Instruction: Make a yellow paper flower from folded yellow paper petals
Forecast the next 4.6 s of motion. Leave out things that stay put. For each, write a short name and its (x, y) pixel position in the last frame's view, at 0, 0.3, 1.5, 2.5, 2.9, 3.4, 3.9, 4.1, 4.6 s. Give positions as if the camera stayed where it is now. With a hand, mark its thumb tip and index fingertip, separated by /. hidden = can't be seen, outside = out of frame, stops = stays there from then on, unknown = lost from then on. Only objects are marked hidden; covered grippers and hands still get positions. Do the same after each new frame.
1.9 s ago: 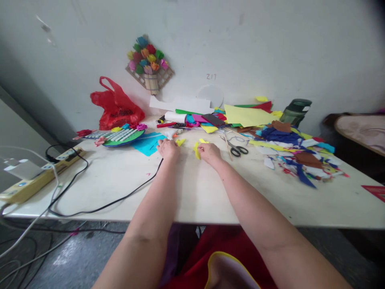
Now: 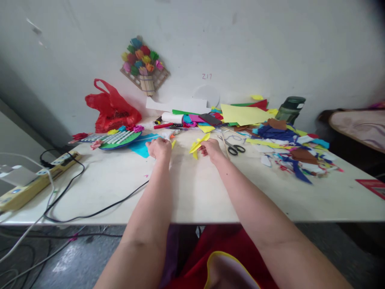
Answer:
folded yellow paper petal: (173, 144) (172, 144) (191, 137) (194, 144) stops
left hand: (168, 141)/(167, 143) (173, 147)/(170, 147) (189, 141)/(187, 143) (192, 145)/(190, 147) (192, 143)/(190, 145) (195, 145)/(192, 146) (195, 147)/(192, 148) stops

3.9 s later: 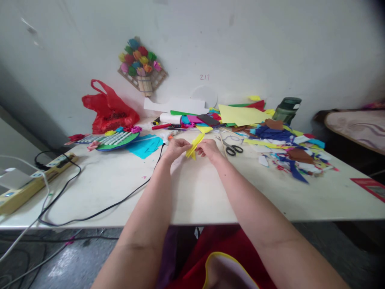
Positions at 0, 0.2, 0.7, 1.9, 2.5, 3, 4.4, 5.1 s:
left hand: (194, 147)/(190, 148) (194, 148)/(190, 149) (194, 148)/(190, 149) (192, 148)/(190, 149) (193, 147)/(191, 149) (191, 146)/(189, 147) (192, 140)/(188, 143) (191, 140)/(192, 147)
right hand: (198, 147)/(197, 148) (197, 147)/(196, 147) (197, 146)/(197, 147) (196, 144)/(195, 146) (195, 145)/(195, 147) (195, 142)/(196, 142) (190, 144)/(195, 149) (188, 146)/(195, 151)

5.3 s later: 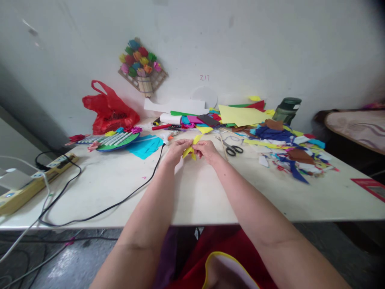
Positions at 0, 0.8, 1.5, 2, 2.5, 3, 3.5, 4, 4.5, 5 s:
folded yellow paper petal: (195, 143) (197, 141) (197, 137) (193, 139) (192, 141) (191, 142) (192, 147) (200, 144) (202, 145) (204, 145)
folded yellow paper petal: (189, 150) (192, 145) (187, 138) (183, 137) (184, 137) (185, 137) (186, 138) (197, 133) (203, 134) (204, 133)
left hand: (193, 142)/(195, 145) (193, 141)/(186, 148) (194, 139)/(192, 144) (189, 138)/(188, 142) (189, 139)/(188, 143) (191, 138)/(188, 144) (191, 140)/(186, 146) (191, 143)/(186, 147) (195, 153)/(188, 153) (194, 154)/(191, 154)
right hand: (191, 146)/(195, 150) (195, 137)/(198, 144) (198, 134)/(200, 142) (196, 137)/(198, 132) (192, 143)/(194, 142) (191, 144)/(194, 146) (189, 145)/(195, 149) (198, 138)/(201, 143) (203, 138)/(205, 143) (205, 138)/(205, 142)

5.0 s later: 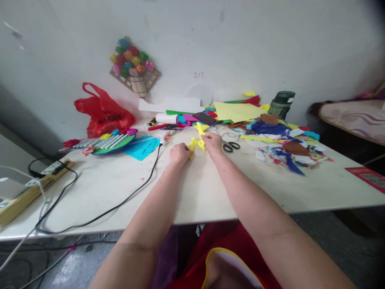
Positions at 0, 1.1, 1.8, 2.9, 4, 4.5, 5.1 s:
folded yellow paper petal: (192, 147) (193, 148) (189, 142) (184, 138) (185, 137) (183, 135) (181, 134)
folded yellow paper petal: (201, 143) (196, 136) (193, 134) (186, 139) (187, 139) (184, 136) (182, 134)
folded yellow paper petal: (200, 131) (193, 131) (191, 131) (184, 137) (184, 136) (182, 134) (181, 133)
left hand: (192, 152)/(189, 152) (196, 146)/(192, 149) (192, 142)/(189, 145) (189, 142)/(188, 143) (186, 139)/(185, 143) (185, 137)/(185, 139) (184, 137)/(183, 139)
right hand: (202, 135)/(202, 140) (195, 137)/(197, 139) (195, 138)/(196, 142) (194, 142)/(192, 144) (191, 139)/(187, 136) (190, 142)/(186, 135) (185, 141)/(184, 141)

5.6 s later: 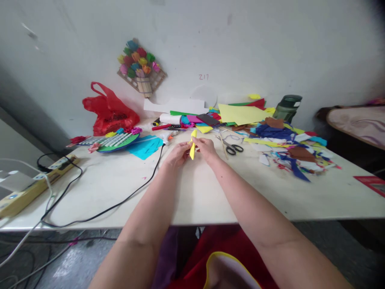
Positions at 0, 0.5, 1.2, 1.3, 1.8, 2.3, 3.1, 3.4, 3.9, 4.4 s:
folded yellow paper petal: (192, 148) (195, 148) (195, 149) (194, 148) (193, 152) (194, 151) (195, 153) (194, 154) (187, 142) (188, 143)
folded yellow paper petal: (194, 140) (196, 140) (198, 139) (198, 139) (197, 142) (198, 141) (199, 144) stops
folded yellow paper petal: (193, 143) (195, 143) (196, 143) (197, 143) (195, 146) (197, 145) (197, 147) (197, 147) (187, 139) (188, 140)
left hand: (194, 143)/(194, 146) (198, 147)/(196, 149) (199, 145)/(198, 149) (198, 144)/(195, 149) (198, 148)/(193, 152) (198, 148)/(194, 153) (200, 149)/(197, 152) (199, 150)/(196, 152) (188, 139)/(187, 142) (190, 140)/(188, 143)
right hand: (193, 138)/(193, 145) (195, 139)/(194, 142) (196, 139)/(196, 141) (195, 138)/(195, 140) (197, 136)/(201, 144) (199, 137)/(202, 144) (202, 138)/(203, 144) (203, 136)/(204, 142) (207, 141)/(209, 146) (206, 147)/(206, 147)

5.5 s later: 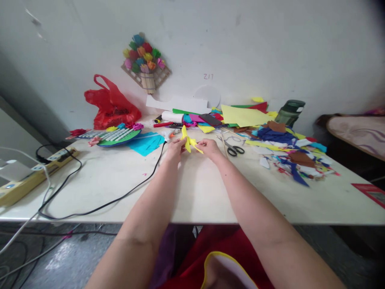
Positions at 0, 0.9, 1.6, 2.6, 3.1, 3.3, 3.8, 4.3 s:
folded yellow paper petal: (186, 140) (190, 141) (190, 141) (193, 143) stops
folded yellow paper petal: (186, 138) (190, 139) (189, 138) (193, 142) stops
left hand: (187, 138)/(185, 141) (193, 139)/(190, 142) (191, 139)/(189, 141) (194, 142)/(192, 144) stops

